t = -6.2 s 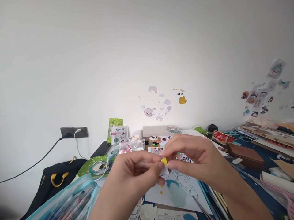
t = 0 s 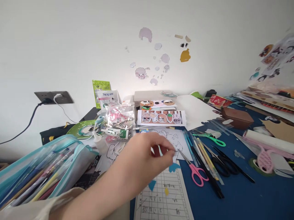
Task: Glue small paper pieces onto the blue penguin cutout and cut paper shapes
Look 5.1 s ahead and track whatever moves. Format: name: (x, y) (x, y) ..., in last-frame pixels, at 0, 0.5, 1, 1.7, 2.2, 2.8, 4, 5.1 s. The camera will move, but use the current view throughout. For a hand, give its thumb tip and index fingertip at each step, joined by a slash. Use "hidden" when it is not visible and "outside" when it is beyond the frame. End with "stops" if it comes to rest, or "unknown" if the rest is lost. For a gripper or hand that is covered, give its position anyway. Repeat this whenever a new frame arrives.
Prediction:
small yellow paper piece: (167, 191) (167, 191) (167, 191) (167, 191) (167, 191) (167, 191) (167, 190) (158, 177)
tiny white diamond paper piece: hidden hidden hidden hidden (174, 142) (171, 139) hidden (153, 185)
left hand: (170, 153)/(174, 159) (162, 171)/(165, 176) (152, 154)/(154, 162) (170, 138)/(172, 145) (172, 141)/(176, 142) (172, 142)/(173, 147) (165, 172)/(162, 181) (155, 195)/(157, 192)

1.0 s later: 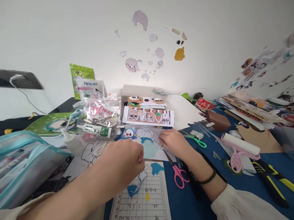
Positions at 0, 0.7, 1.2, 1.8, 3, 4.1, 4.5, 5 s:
small yellow paper piece: (147, 197) (147, 197) (147, 197) (147, 197) (148, 197) (139, 184) (137, 184) (137, 186)
tiny white diamond paper piece: hidden hidden (160, 146) (157, 142) hidden (132, 194) (130, 191) (129, 190)
left hand: (135, 157)/(136, 166) (156, 141)/(158, 149) (158, 145)/(162, 146) (158, 145)/(159, 151) (146, 183)/(142, 192) (134, 206)/(137, 201) (133, 198)/(136, 196) (134, 196)/(137, 194)
right hand: (157, 141)/(157, 137) (158, 144)/(153, 144) (163, 140)/(157, 143) (163, 140)/(158, 138) (155, 193)/(149, 200) (137, 184)/(133, 183) (135, 186)/(132, 182) (135, 192)/(130, 186)

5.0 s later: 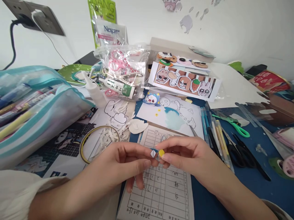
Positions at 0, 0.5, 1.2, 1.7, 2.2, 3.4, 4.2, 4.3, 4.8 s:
small yellow paper piece: (162, 153) (157, 158) (151, 160) (151, 159) (150, 160) (150, 163) (156, 159) (155, 160) (153, 160)
left hand: (159, 161)/(162, 160) (159, 160)/(159, 160) (159, 164)/(159, 175) (157, 167)/(155, 173) (155, 148)/(158, 154) (159, 163)/(153, 181) (154, 160)/(162, 159) (155, 162)/(162, 161) (159, 163)/(165, 159)
right hand: (160, 158)/(156, 150) (159, 159)/(151, 155) (155, 161)/(146, 158) (153, 160)/(147, 158) (152, 162)/(147, 158) (153, 162)/(146, 160) (162, 156)/(159, 159) (160, 157)/(158, 160) (158, 161)/(151, 156)

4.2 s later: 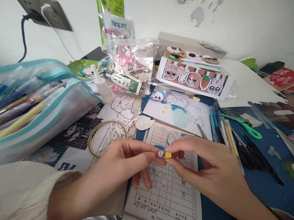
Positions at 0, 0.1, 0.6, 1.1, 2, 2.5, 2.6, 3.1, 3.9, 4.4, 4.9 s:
small yellow paper piece: (168, 155) (167, 156) (165, 156) (168, 154) (162, 158) (162, 159) (162, 159) (162, 159) (162, 166) (170, 160) (178, 153)
left hand: (163, 157)/(171, 157) (164, 158)/(172, 158) (169, 160)/(174, 157) (164, 155)/(171, 162) (169, 161)/(165, 173) (171, 162)/(164, 176) (171, 162)/(164, 178) (170, 164)/(167, 177) (164, 167)/(167, 180) (168, 169)/(165, 174) (169, 164)/(164, 169)
right hand: (170, 154)/(168, 156) (169, 155)/(167, 157) (167, 157)/(160, 152) (170, 156)/(163, 153) (164, 160)/(156, 154) (165, 159)/(158, 160) (164, 158)/(158, 159) (165, 158)/(161, 159) (167, 162)/(167, 169) (161, 157)/(165, 166) (180, 145)/(187, 156)

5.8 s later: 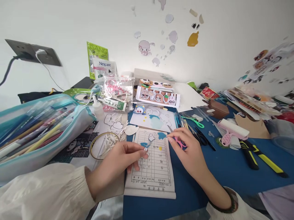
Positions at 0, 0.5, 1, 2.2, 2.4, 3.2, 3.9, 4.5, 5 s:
tiny white diamond paper piece: (146, 150) (149, 152) (150, 149) (160, 127) (160, 128) (155, 131) stops
left hand: (151, 152)/(149, 158) (152, 156)/(151, 155) (153, 156)/(153, 157) (145, 136)/(149, 141) (144, 135)/(148, 139) (146, 133)/(150, 132) (154, 131)/(153, 131) (155, 134)/(155, 134) (155, 133)/(155, 134)
right hand: (170, 137)/(166, 141) (155, 141)/(152, 147) (151, 144)/(155, 149) (159, 124)/(161, 129) (159, 124)/(161, 129) (155, 130)/(155, 133) stops

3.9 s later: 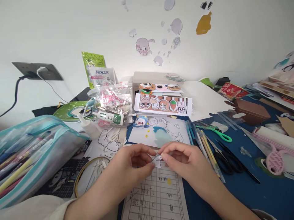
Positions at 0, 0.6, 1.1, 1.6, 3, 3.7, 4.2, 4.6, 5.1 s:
tiny white diamond paper piece: (159, 157) (159, 158) (158, 159) (158, 160) hidden hidden (115, 112) (102, 106) (102, 107)
larger white outlined paper piece: (156, 163) (158, 164) (158, 165) (158, 165) (175, 193) (160, 176) (117, 119) (108, 116) (108, 117)
blue penguin cutout: (141, 122) (141, 122) (141, 122) (141, 122) (140, 122) (138, 128) (119, 117) (112, 113) (113, 114)
left hand: (157, 164)/(157, 157) (158, 169)/(159, 165) (158, 167)/(159, 165) (159, 170)/(160, 167) (163, 200)/(171, 197) (149, 173)/(156, 176) (116, 111)/(119, 118) (105, 105)/(110, 111) (105, 107)/(109, 112)
right hand: (160, 155)/(160, 159) (159, 156)/(160, 161) (159, 156)/(161, 162) (159, 156)/(161, 164) (146, 118)/(147, 118) (144, 121)/(146, 127) (125, 99)/(129, 98) (126, 110)/(129, 116) (125, 111)/(128, 114)

